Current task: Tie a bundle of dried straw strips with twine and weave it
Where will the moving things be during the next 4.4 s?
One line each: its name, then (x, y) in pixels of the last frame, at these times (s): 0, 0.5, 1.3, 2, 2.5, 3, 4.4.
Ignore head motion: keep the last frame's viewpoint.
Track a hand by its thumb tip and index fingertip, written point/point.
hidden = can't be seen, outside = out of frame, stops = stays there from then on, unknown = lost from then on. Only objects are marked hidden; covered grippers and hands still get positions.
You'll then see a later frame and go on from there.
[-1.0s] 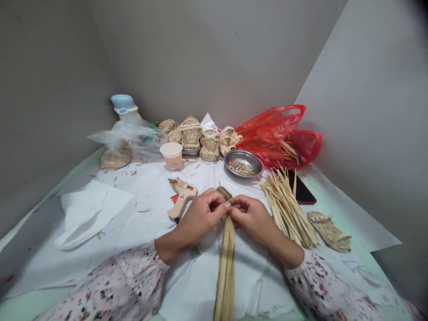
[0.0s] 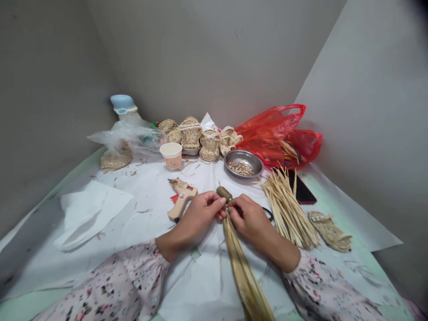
bundle of long dried straw strips: (241, 267) (232, 267) (232, 266) (232, 264) (232, 264) (234, 266) (228, 269)
left hand: (227, 200)/(225, 208) (225, 212)/(226, 209) (226, 209)/(225, 208) (226, 206)/(224, 203) stops
right hand: (232, 208)/(228, 211) (232, 210)/(229, 211) (230, 209)/(226, 209) (232, 208)/(226, 205) (229, 209)/(228, 204) (232, 202)/(226, 194) (231, 209)/(229, 212)

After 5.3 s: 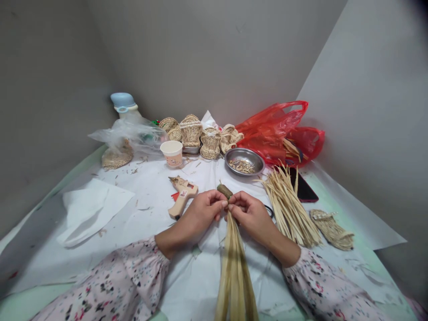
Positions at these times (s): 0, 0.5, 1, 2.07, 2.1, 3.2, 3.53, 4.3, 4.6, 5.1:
bundle of long dried straw strips: (234, 265) (234, 264) (233, 264) (229, 263) (228, 263) (228, 266) (228, 268) (223, 264) (217, 263) (225, 262)

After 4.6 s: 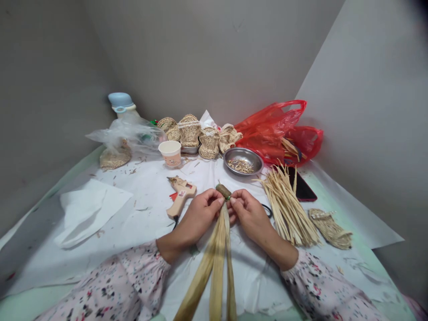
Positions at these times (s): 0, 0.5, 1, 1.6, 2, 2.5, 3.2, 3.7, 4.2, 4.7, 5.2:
bundle of long dried straw strips: (215, 263) (223, 262) (227, 265) (247, 256) (240, 254) (235, 258) (220, 262) (219, 264) (218, 265) (213, 264) (208, 263)
left hand: (224, 199)/(224, 205) (227, 201)/(225, 205) (225, 209)/(223, 210) (227, 199)/(223, 199) (223, 198)/(223, 200) (224, 203)/(225, 202) stops

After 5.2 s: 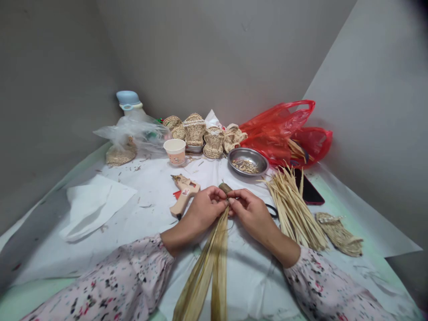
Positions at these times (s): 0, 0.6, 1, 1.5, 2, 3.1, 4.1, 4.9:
right hand: (231, 200)/(226, 197) (233, 195)/(232, 199) (233, 194)/(231, 199) (230, 197)/(229, 202) (231, 197)/(229, 202) (229, 199)/(225, 198) (232, 203)/(229, 204) (232, 206)/(228, 207)

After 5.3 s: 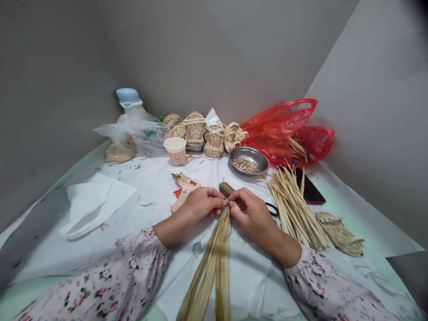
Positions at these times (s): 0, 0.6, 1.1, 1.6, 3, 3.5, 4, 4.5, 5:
left hand: (227, 205)/(225, 203) (226, 205)/(224, 204) (227, 206)/(226, 204) (226, 203)/(229, 203) (226, 198)/(229, 193) (222, 199)/(227, 195) (228, 202)/(231, 202) (226, 200)/(229, 205) (225, 200)/(228, 204)

